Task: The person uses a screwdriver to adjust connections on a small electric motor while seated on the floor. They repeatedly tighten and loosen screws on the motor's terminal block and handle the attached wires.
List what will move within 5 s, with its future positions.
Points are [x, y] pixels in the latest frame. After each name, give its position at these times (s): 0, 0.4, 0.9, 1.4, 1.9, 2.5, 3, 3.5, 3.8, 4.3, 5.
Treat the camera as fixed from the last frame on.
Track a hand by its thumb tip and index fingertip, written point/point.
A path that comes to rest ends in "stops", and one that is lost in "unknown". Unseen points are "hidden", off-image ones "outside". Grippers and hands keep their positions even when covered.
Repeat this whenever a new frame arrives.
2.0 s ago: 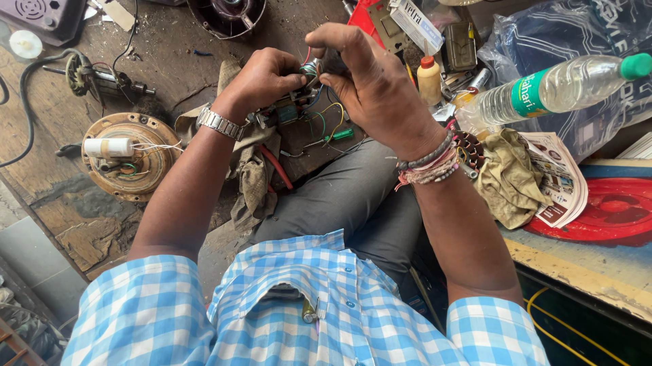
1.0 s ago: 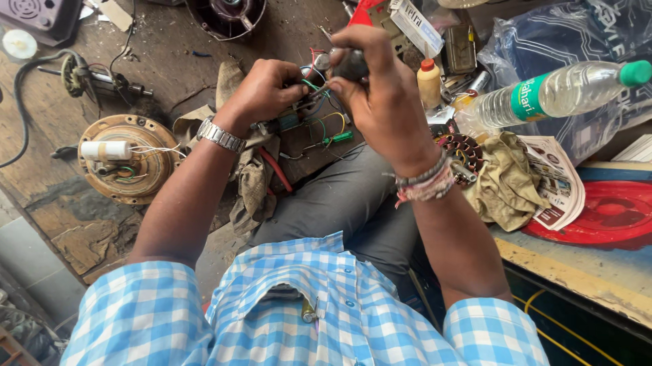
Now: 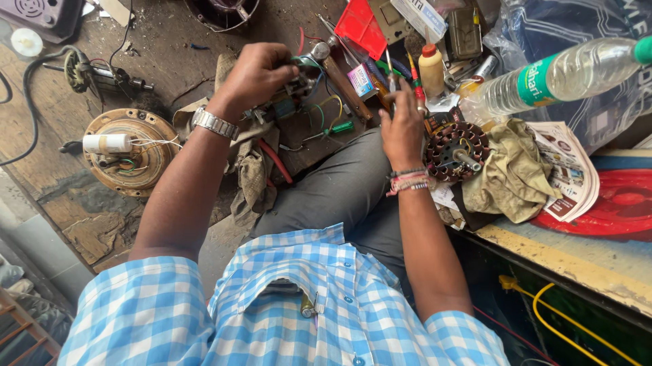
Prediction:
green-handled screwdriver: [331, 131] [331, 131] [336, 121] [356, 97] [376, 89] [329, 98] [325, 96] [310, 83] [310, 83] [315, 86] [323, 86]
left hand: [296, 69]/[293, 70] [290, 58]/[286, 63] [284, 56]/[284, 59] [287, 57]/[288, 61] [286, 58]/[286, 61] [292, 71]/[290, 70] [294, 67]/[288, 70] [294, 68]/[288, 67] [293, 66]/[289, 65] [294, 68]/[291, 65] [296, 68]/[294, 66]
right hand: [381, 110]/[392, 97] [342, 128]/[342, 120] [338, 120]/[335, 117] [351, 105]/[356, 89] [358, 94]/[365, 74] [320, 104]/[322, 91] [317, 103]/[319, 90] [309, 93]/[314, 86] [313, 90]/[315, 82] [314, 95]/[316, 86] [324, 97]/[325, 87]

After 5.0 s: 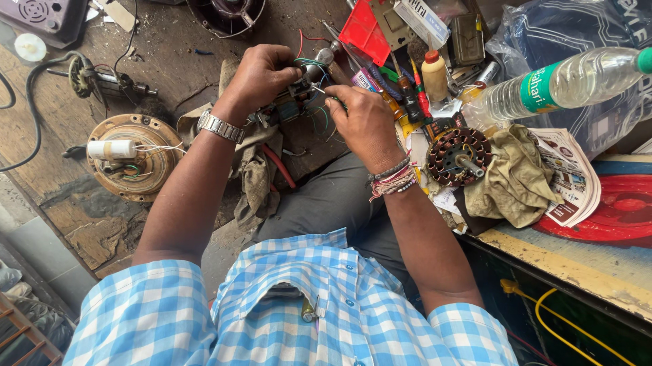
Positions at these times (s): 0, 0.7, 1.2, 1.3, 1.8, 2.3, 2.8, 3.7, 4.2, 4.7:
green-handled screwdriver: [330, 96] [322, 96] [319, 94] [318, 91] [314, 87] [321, 91] [321, 92] [330, 84] [329, 95] [327, 95]

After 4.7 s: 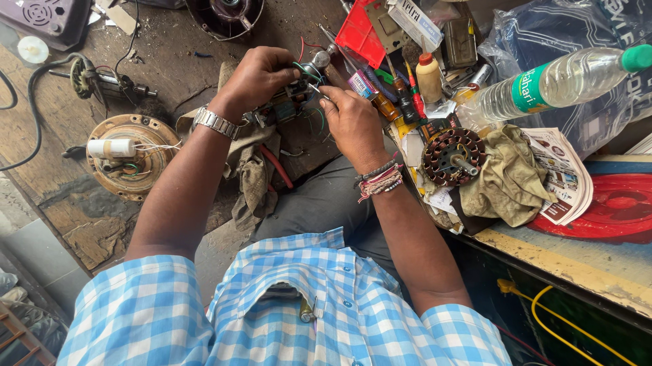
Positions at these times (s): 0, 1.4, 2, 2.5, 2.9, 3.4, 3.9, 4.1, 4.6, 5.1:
green-handled screwdriver: [325, 97] [310, 96] [311, 89] [308, 85] [307, 87] [309, 90] [309, 89] [320, 95] [316, 104] [308, 96]
left hand: [298, 73]/[296, 73] [290, 76]/[281, 77] [291, 64]/[285, 69] [288, 61]/[287, 68] [294, 71]/[293, 73] [288, 73]/[286, 72] [289, 67]/[285, 69] [288, 64]/[286, 65] [291, 67]/[290, 74] [289, 67]/[289, 73]
right hand: [322, 100]/[324, 89] [296, 91]/[302, 86] [296, 82]/[300, 76] [291, 81]/[297, 70] [289, 81]/[297, 70] [293, 86]/[298, 75] [292, 84]/[300, 72] [304, 93]/[315, 75] [310, 105]/[312, 87] [307, 100]/[306, 83]

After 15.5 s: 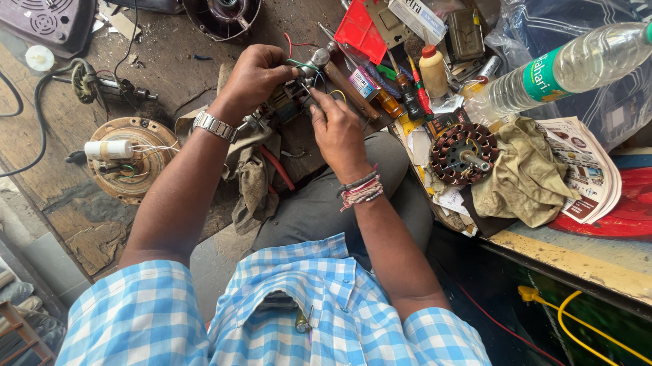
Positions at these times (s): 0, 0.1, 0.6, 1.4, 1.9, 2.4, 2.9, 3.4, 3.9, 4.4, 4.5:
green-handled screwdriver: [313, 100] [322, 103] [327, 95] [348, 84] [361, 78] [336, 101] [319, 94] [317, 94] [320, 92] hidden hidden
right hand: [312, 108]/[313, 88] [316, 107]/[319, 90] [320, 97]/[322, 88] [313, 75]/[314, 74] [349, 83]/[354, 70] [329, 103]/[333, 90] [295, 98]/[305, 75] [298, 94]/[303, 78] [296, 90]/[302, 74] unknown

